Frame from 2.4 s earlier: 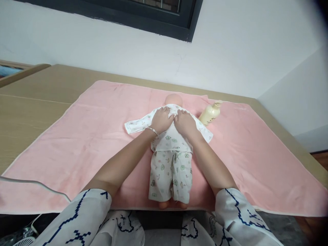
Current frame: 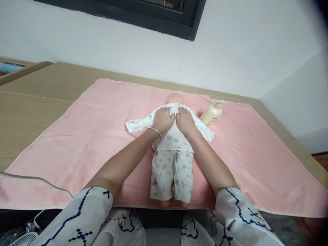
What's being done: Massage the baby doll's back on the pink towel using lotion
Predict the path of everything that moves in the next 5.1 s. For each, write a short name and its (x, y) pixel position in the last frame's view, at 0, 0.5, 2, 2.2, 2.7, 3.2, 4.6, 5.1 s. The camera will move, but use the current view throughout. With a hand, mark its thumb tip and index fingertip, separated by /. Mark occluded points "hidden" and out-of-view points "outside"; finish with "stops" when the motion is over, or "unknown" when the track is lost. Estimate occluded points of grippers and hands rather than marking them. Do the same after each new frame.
right hand: (178, 113)/(178, 108) (178, 115)/(178, 116) (178, 115)/(178, 116) (177, 116)/(177, 117) (176, 117)/(175, 114) (176, 117)/(175, 113) (176, 114)/(176, 106) (176, 114)/(176, 106)

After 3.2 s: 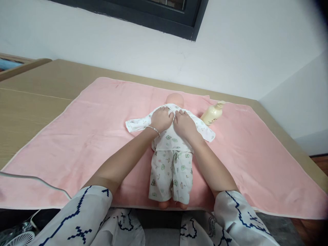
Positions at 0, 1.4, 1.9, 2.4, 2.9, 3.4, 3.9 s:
left hand: (171, 112)/(169, 111) (171, 112)/(172, 109) (170, 113)/(172, 109) (170, 113)/(172, 108) (182, 118)/(183, 112) (201, 99)/(206, 101) (201, 97)/(208, 101)
right hand: (176, 117)/(175, 114) (176, 114)/(176, 106) (177, 114)/(177, 106) (175, 113)/(175, 107) (197, 107)/(194, 90) (217, 107)/(217, 93) (217, 108)/(211, 99)

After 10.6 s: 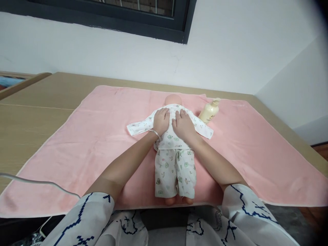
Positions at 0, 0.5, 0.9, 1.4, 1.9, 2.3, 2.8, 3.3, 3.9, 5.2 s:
left hand: (168, 111)/(171, 110) (168, 112)/(171, 110) (168, 112)/(171, 110) (173, 116)/(174, 112) stops

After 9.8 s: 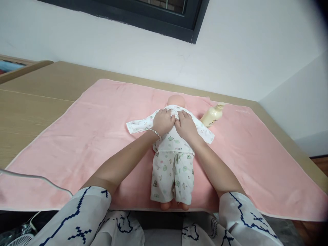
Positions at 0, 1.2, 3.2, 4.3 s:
left hand: (173, 115)/(171, 115) (171, 113)/(173, 110) (197, 105)/(200, 103) (182, 108)/(187, 111)
right hand: (177, 119)/(177, 111) (179, 117)/(180, 107) (200, 113)/(198, 96) (220, 103)/(216, 104)

